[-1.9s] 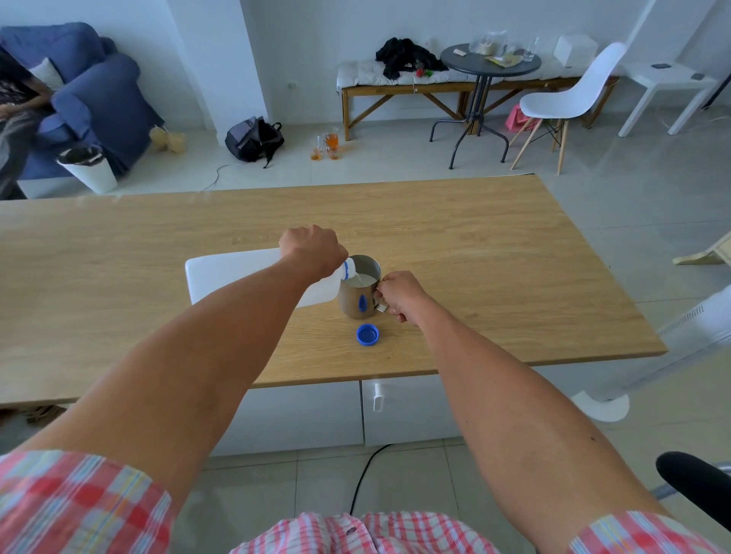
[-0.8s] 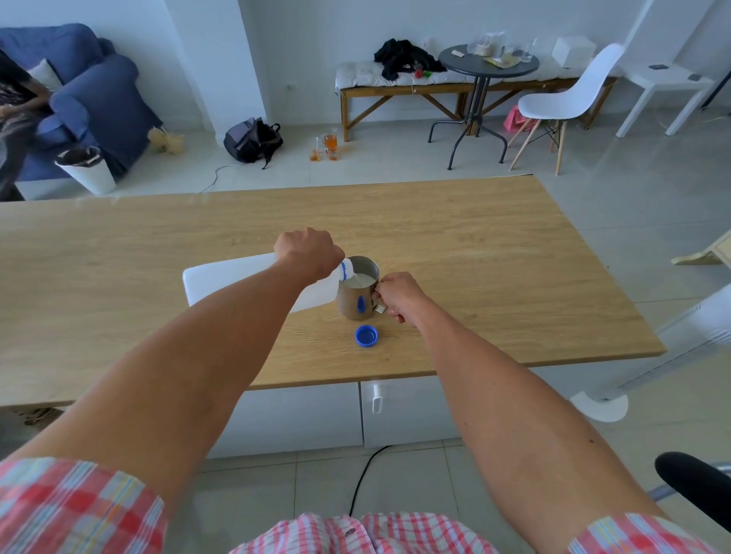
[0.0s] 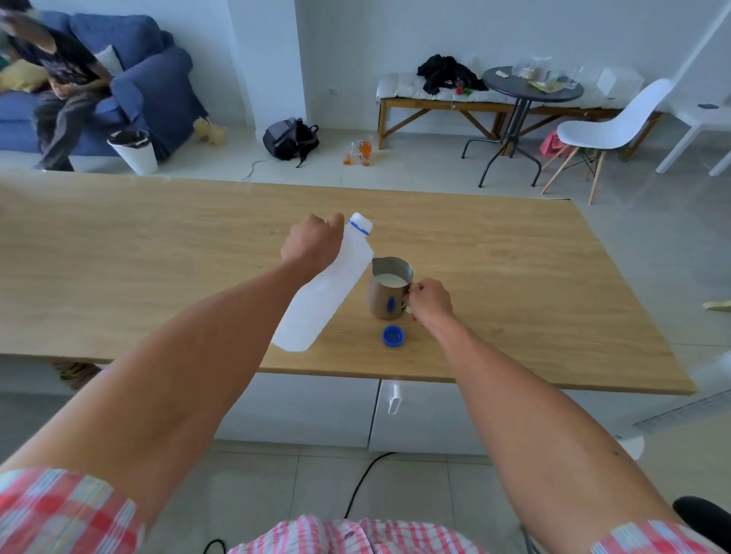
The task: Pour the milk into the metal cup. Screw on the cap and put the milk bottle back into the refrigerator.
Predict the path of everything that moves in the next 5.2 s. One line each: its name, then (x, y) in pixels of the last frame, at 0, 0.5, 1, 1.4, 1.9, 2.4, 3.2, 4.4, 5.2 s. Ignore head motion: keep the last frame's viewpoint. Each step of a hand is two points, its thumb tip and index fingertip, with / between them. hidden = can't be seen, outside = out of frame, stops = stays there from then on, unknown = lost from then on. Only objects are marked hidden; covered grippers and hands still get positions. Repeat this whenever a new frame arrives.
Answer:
white plastic milk bottle: (324, 286) (324, 268) (321, 277) (319, 277) (317, 278) (316, 280) (319, 281) (316, 281) (310, 267)
blue bottle cap: (393, 336) (393, 336) (391, 331) (375, 260) (313, 221) (312, 225) (312, 223) (313, 225) (303, 200)
left hand: (331, 219)/(322, 244) (292, 232)/(289, 253) (289, 251)/(288, 272) (289, 249)/(287, 271) (289, 250)/(289, 272) (288, 250)/(288, 272) (289, 251)/(290, 272) (285, 255)/(285, 272) (275, 224)/(269, 253)
right hand: (420, 287)/(412, 301) (402, 304)/(418, 311) (381, 331)/(396, 329) (360, 264)/(375, 257) (303, 231)/(316, 220) (312, 232)/(313, 225) (301, 229)/(319, 222) (343, 231)/(350, 243) (343, 278)/(322, 290)

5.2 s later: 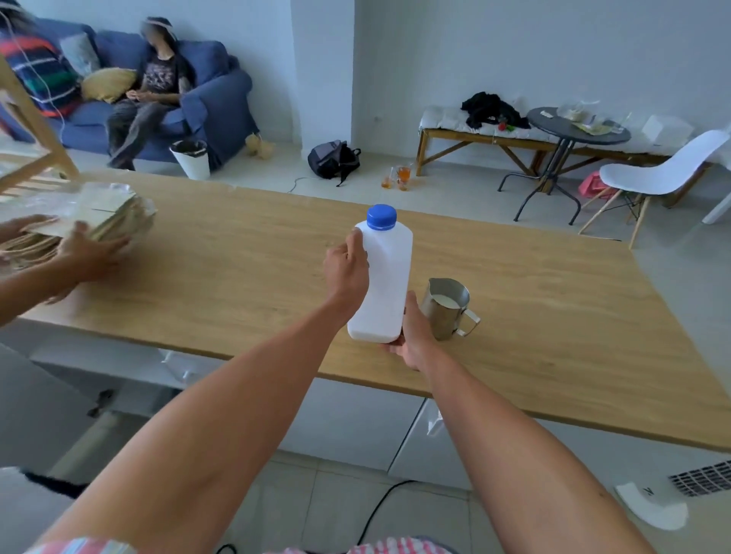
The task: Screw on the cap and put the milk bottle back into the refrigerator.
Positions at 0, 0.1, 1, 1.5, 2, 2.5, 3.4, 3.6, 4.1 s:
white plastic milk bottle: (380, 279) (379, 277) (230, 387) hidden hidden hidden hidden hidden hidden
blue bottle cap: (382, 216) (378, 215) (158, 316) hidden hidden hidden hidden hidden hidden
left hand: (357, 236)/(352, 261) (355, 234)/(351, 261) (135, 372)/(196, 395) unknown
right hand: (405, 293)/(383, 303) (404, 290)/(381, 301) (255, 369)/(242, 396) outside unknown

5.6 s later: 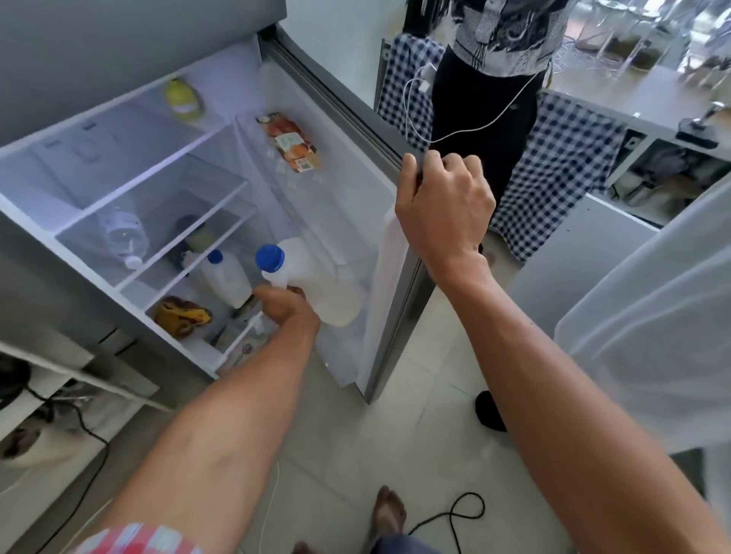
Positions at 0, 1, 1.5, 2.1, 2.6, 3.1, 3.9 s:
white plastic milk bottle: (311, 284) (343, 298) (343, 298) hidden hidden hidden hidden
blue bottle cap: (270, 257) (345, 251) (345, 251) hidden hidden hidden hidden
grey lower refrigerator door: (343, 228) (347, 242) (300, 298) (240, 272) (248, 234) (243, 227) (225, 213)
left hand: (267, 283)/(284, 279) (306, 277)/(316, 286) (211, 261)/(227, 276) (22, 231)/(78, 260) (87, 209)/(32, 189) (82, 204)/(11, 181) (118, 246)/(63, 223)
right hand: (419, 155)/(432, 183) (412, 161)/(426, 185) (296, 208)/(314, 200) (174, 185)/(185, 158) (146, 193)/(135, 145) (136, 193)/(111, 131) (184, 75)/(160, 57)

